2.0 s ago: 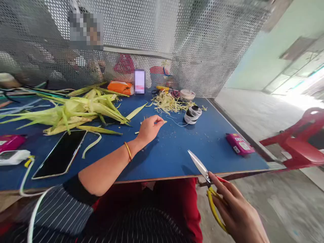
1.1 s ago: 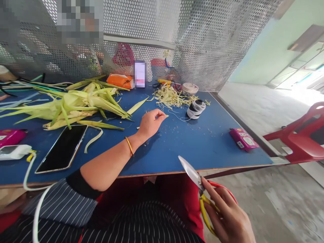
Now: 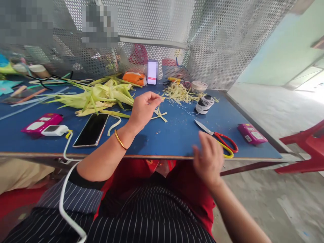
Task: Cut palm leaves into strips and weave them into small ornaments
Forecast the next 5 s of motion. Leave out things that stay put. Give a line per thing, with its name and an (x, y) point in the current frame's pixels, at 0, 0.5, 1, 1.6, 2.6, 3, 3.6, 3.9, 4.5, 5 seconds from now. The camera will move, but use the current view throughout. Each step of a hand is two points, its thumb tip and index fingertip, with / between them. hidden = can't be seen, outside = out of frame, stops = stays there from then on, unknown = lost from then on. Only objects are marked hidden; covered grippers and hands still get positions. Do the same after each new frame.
scissors with red and yellow handles: (217, 138) (217, 138) (217, 138) (217, 138) (217, 138) (212, 137) (196, 125) (187, 119) (192, 123) (189, 116)
small folded leaf strip: (163, 99) (154, 98) (167, 94) (169, 103) (181, 119) (165, 111) (163, 111) (162, 110) (161, 105) (151, 97)
left hand: (162, 99)/(162, 100) (152, 99)/(152, 101) (167, 94)/(167, 96) (169, 103)/(169, 106) (181, 119)/(180, 121) (165, 112)/(165, 114) (163, 109)/(163, 111) (164, 110)/(164, 111) (161, 105)/(162, 106) (151, 99)/(149, 101)
right hand: (192, 149)/(192, 136) (166, 174)/(158, 169) (195, 155)/(188, 151) (181, 108)/(182, 112) (173, 137)/(171, 139) (219, 143)/(220, 141) (195, 129)/(192, 129) (186, 120)/(185, 124) (194, 119)/(197, 116) (199, 100)/(209, 96)

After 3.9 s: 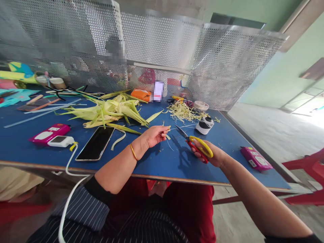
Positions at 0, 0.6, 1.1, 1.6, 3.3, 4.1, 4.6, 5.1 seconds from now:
spool of white thread: (205, 126) (205, 126) (209, 125) (211, 122) stops
small folded leaf strip: (168, 128) (167, 124) (159, 117) (169, 119) (165, 122) (172, 127) (173, 127) (171, 125)
left hand: (170, 128)/(169, 130) (168, 124)/(168, 125) (159, 118)/(157, 120) (169, 120)/(168, 122) (167, 121)/(165, 125) (172, 127)/(172, 129) (173, 127)/(172, 129) (171, 125)/(169, 126)
right hand: (191, 140)/(189, 144) (198, 138)/(201, 135) (203, 120)/(212, 117) (175, 121)/(172, 119) (196, 117)/(194, 120) (173, 126)/(170, 127) (176, 124)/(174, 124) (205, 152)/(197, 142)

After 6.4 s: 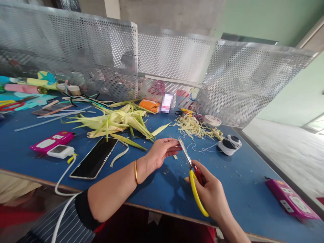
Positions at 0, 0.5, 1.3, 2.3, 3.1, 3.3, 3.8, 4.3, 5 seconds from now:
scissors with red and yellow handles: (193, 173) (193, 174) (203, 172) (224, 173) stops
cross-shaped woven leaf ornament: (175, 157) (175, 157) (175, 157) (175, 157) (172, 140) (176, 142) (180, 142) (179, 145) (182, 145)
small folded leaf strip: (180, 142) (179, 143) (181, 145) (178, 145) (189, 137) (185, 141) hidden hidden hidden
left hand: (179, 141)/(179, 142) (180, 142)/(180, 143) (179, 142)/(179, 144) (180, 144)/(179, 145) (172, 138)/(173, 141) (174, 141)/(176, 142) (178, 144)/(178, 137) (181, 143)/(182, 143) (184, 145)/(187, 144)
right hand: (186, 176)/(189, 163) (185, 177)/(187, 163) (199, 173)/(203, 164) (177, 145)/(176, 146) (189, 139)/(189, 142) (187, 142)/(187, 144) (185, 142)/(185, 144) (185, 143)/(184, 144) (184, 144)/(185, 146)

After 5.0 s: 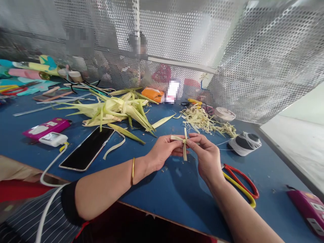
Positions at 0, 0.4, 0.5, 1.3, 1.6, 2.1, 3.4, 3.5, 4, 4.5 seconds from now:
left hand: (186, 141)/(190, 140) (190, 144)/(189, 140) (191, 144)/(190, 140) (182, 137)/(182, 135) (184, 142)/(185, 139) (186, 146)/(186, 148) (192, 149)/(184, 145) (192, 148)/(184, 145) (191, 144)/(185, 145) (189, 145)/(182, 145)
right hand: (187, 141)/(188, 143) (187, 140)/(188, 143) (187, 140)/(188, 143) (188, 147)/(178, 146) (185, 148)/(177, 150) (188, 143)/(187, 146) (188, 141)/(189, 144) stops

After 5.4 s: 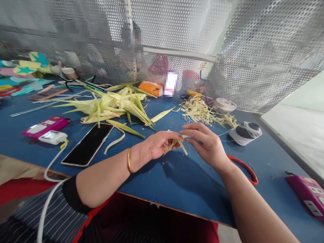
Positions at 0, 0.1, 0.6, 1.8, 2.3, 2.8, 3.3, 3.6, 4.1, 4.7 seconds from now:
scissors with red and yellow handles: (239, 168) (239, 168) (239, 168) (239, 168) (239, 168) (239, 168) (228, 169) (247, 175) stops
cross-shaped woven leaf ornament: (179, 140) (179, 141) (181, 139) (178, 136) (176, 135) (172, 129) (174, 132) (176, 132) (174, 131) (177, 133)
left hand: (183, 137)/(180, 137) (183, 137)/(180, 138) (189, 143)/(183, 136) (183, 135)/(181, 139) (181, 138)/(181, 140) (178, 129)/(176, 130) (179, 130)/(177, 132) (181, 131)/(178, 133) (179, 129)/(176, 132) (181, 129)/(182, 130)
right hand: (189, 137)/(180, 134) (189, 138)/(180, 139) (186, 138)/(187, 143) (186, 137)/(182, 133) (182, 135)/(185, 143) (209, 126)/(206, 130) (241, 181)/(233, 173) (232, 154)/(228, 150) (204, 124)/(206, 127) (187, 124)/(191, 127)

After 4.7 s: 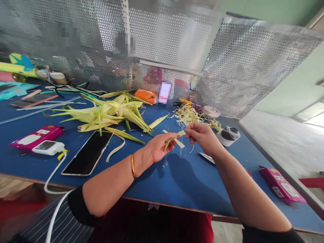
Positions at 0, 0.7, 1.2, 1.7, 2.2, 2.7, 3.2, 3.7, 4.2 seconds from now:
cross-shaped woven leaf ornament: (176, 138) (172, 136) (175, 143) (177, 145) (180, 143) (173, 135) (176, 143) (180, 144) (177, 140)
left hand: (178, 135)/(179, 135) (175, 134)/(174, 137) (181, 141)/(178, 144) (184, 148)/(182, 148) (182, 146)/(184, 144) (176, 135)/(175, 136) (184, 147)/(181, 146) (181, 147)/(184, 144) (179, 141)/(180, 141)
right hand: (184, 130)/(187, 133) (183, 137)/(184, 142) (181, 139)/(178, 142) (181, 138)/(182, 143) (179, 142)/(183, 146) (176, 139)/(179, 147) (182, 139)/(179, 143) (178, 142)/(182, 147) (177, 142)/(181, 147)

